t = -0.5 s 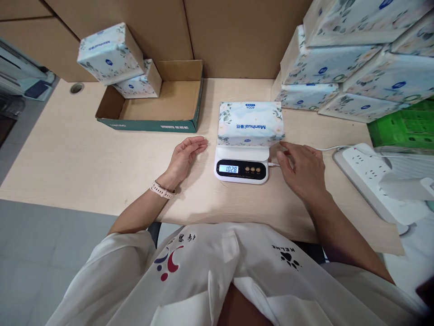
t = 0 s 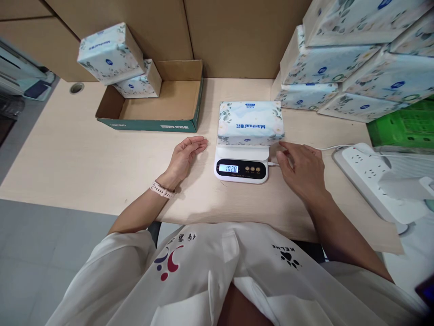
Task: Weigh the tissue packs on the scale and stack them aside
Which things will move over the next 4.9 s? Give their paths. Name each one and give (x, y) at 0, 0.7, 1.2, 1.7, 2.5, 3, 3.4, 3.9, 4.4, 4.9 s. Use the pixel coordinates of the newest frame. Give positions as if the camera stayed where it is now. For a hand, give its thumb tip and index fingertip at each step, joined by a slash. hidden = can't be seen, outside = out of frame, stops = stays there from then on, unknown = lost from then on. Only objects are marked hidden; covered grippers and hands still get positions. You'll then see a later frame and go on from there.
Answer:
Manhua floral tissue pack: (251, 123) (251, 123) (251, 123) (273, 111) (322, 120) stops
Manhua floral tissue pack: (111, 53) (111, 53) (111, 53) (111, 53) (111, 53) (109, 49) (107, 46) (246, 120) stops
left hand: (200, 143)/(203, 140) (200, 143)/(203, 139) (197, 137)/(203, 133) (241, 121)/(247, 114) (114, 20)/outside unknown
right hand: (279, 153)/(276, 146) (279, 153)/(275, 146) (284, 147)/(281, 133) (297, 127)/(296, 105) (344, 121)/(374, 87) unknown

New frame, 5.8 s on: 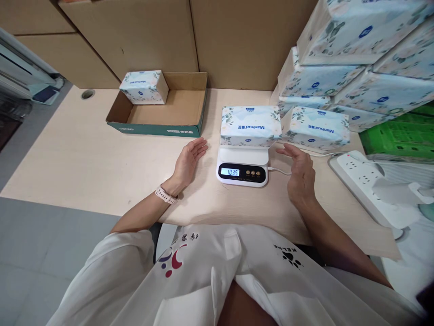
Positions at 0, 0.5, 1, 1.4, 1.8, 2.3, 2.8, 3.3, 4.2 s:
Manhua floral tissue pack: (251, 126) (251, 126) (251, 126) (251, 126) (251, 126) (251, 126) (251, 126) (251, 126) (365, 86)
left hand: (193, 142)/(203, 140) (193, 142)/(203, 140) (193, 141)/(204, 140) (193, 142)/(203, 140) (192, 141)/(204, 140) (190, 136)/(206, 135) (193, 131)/(214, 135) (195, 129)/(215, 131) (300, 92)/(307, 64)
right hand: (297, 161)/(282, 145) (299, 161)/(283, 145) (297, 162)/(283, 144) (295, 161)/(283, 143) (296, 162)/(283, 143) (298, 150)/(285, 133) (296, 143)/(282, 126) (301, 141)/(286, 123) unknown

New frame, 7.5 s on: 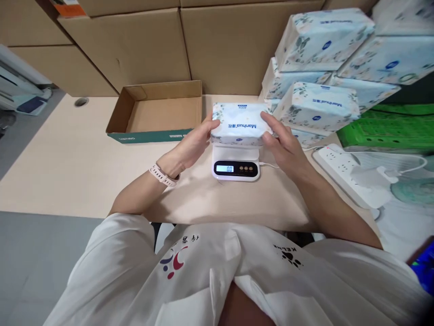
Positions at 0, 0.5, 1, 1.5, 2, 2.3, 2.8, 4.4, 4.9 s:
Manhua floral tissue pack: (242, 123) (240, 130) (241, 130) (241, 130) (241, 130) (241, 130) (241, 130) (330, 179) (321, 176)
left hand: (226, 118)/(229, 110) (217, 125)/(222, 120) (195, 139)/(205, 136) (194, 139)/(204, 138) (194, 137)/(204, 138) (193, 137)/(204, 138) (192, 137)/(204, 138) (322, 193)/(300, 158) unknown
right hand: (261, 135)/(256, 115) (265, 138)/(261, 121) (283, 143)/(272, 133) (283, 142)/(272, 135) (287, 141)/(272, 136) (287, 141)/(271, 135) (285, 142)/(270, 136) (360, 191)/(372, 175) (348, 102)/(334, 100)

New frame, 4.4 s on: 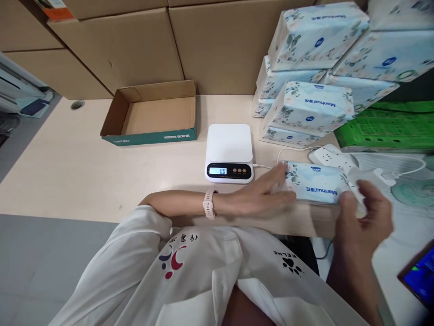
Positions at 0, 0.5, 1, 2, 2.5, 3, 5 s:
Manhua floral tissue pack: (311, 107) (316, 109) (237, 133) (237, 134) (237, 134) (237, 134) (221, 110)
right hand: (352, 194)/(366, 179) (342, 101)/(329, 99) (252, 128)/(249, 127) (274, 154)/(278, 133) (275, 157)/(277, 135) (272, 155)/(274, 134) unknown

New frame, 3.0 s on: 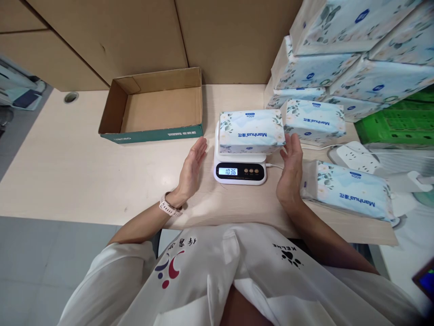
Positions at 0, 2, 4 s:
Manhua floral tissue pack: (313, 121) hidden (314, 96)
Manhua floral tissue pack: (251, 131) (237, 105) (132, 94)
left hand: (192, 147)/(206, 137) (209, 116)/(204, 85) (291, 68)/(306, 86)

